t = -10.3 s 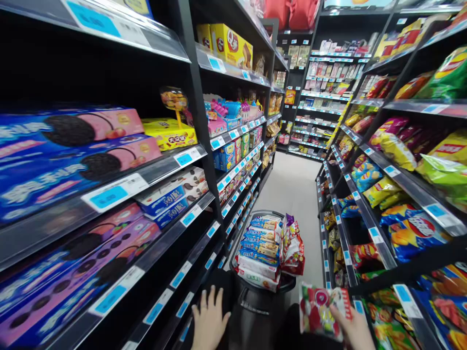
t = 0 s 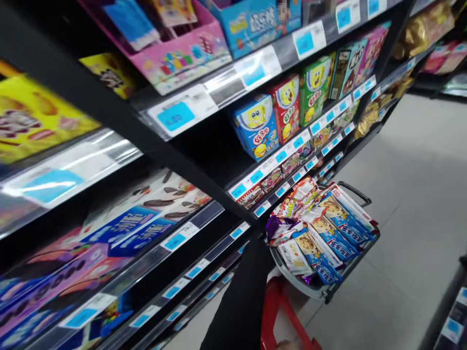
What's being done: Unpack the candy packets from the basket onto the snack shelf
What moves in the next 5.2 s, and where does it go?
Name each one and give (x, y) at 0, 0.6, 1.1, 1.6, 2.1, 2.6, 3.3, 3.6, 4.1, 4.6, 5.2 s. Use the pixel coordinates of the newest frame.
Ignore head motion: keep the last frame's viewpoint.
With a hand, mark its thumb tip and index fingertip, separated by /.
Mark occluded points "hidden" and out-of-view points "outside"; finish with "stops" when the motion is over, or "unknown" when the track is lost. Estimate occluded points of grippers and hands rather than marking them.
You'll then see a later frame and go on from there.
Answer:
red and white candy packet: hidden hidden (267, 248) outside (265, 313) (275, 286) (282, 313) (272, 303) (279, 306) (280, 308) (280, 310)

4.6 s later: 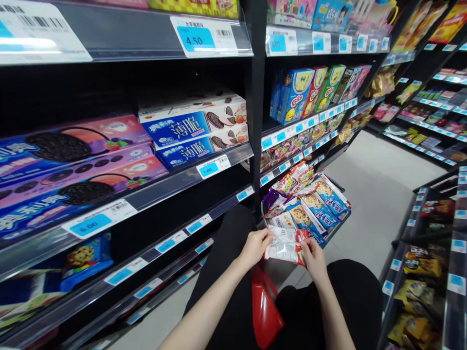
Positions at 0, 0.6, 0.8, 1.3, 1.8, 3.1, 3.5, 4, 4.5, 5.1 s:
red and white candy packet: (286, 245) (288, 244) (287, 245) (284, 248) (285, 249) (295, 246) (295, 247) (289, 238) (290, 238) (289, 242)
left hand: (273, 237)/(275, 240) (278, 237)/(279, 239) (276, 236)/(276, 241) (276, 238)/(274, 240) (275, 234)/(267, 224) (281, 243)/(274, 243) (277, 237)/(277, 237) (272, 233)/(270, 241) (273, 232)/(270, 242) (274, 234)/(270, 223)
right hand: (302, 242)/(302, 247) (294, 247)/(295, 245) (295, 244)/(295, 247) (294, 243)/(300, 252) (300, 244)/(307, 242) (311, 242)/(310, 240) (314, 246)/(311, 241) (305, 244)/(306, 251) (306, 241)/(309, 252) (306, 246)/(309, 241)

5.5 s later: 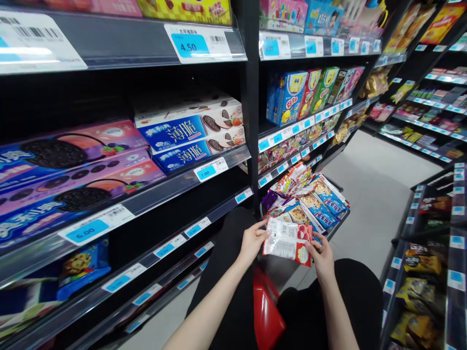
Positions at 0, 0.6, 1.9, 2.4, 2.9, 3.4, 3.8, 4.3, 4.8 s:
red and white candy packet: (288, 241) (291, 243) (289, 240) (288, 243) (292, 247) (295, 247) (295, 244) (303, 230) (300, 194)
left hand: (272, 232)/(270, 223) (274, 238)/(276, 238) (270, 233)/(272, 236) (278, 246)/(278, 235) (281, 243)/(281, 246) (278, 244)/(282, 241) (278, 244)/(281, 240) (273, 230)/(275, 230) (273, 239)/(278, 236)
right hand: (307, 242)/(311, 235) (314, 246)/(311, 244) (311, 245)/(308, 246) (304, 244)/(305, 239) (308, 243)/(307, 241) (312, 247)/(311, 243) (313, 248)/(312, 245) (310, 218)/(311, 218) (300, 192)/(304, 190)

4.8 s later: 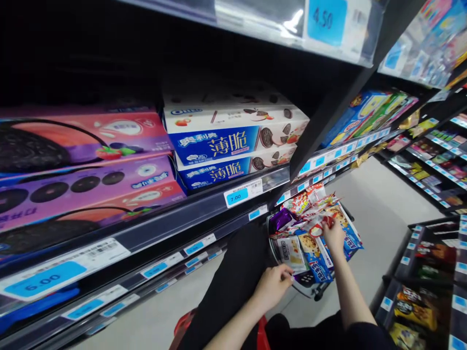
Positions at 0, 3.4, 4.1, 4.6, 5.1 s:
grey shopping basket of snacks: (312, 241) (312, 241) (323, 245) stops
left hand: (291, 279)/(296, 275) (287, 235)/(285, 228) (266, 198)/(266, 201) unknown
right hand: (323, 222)/(325, 220) (305, 223)/(303, 224) (330, 264)/(322, 262) (322, 267)/(315, 266) (313, 268)/(308, 268)

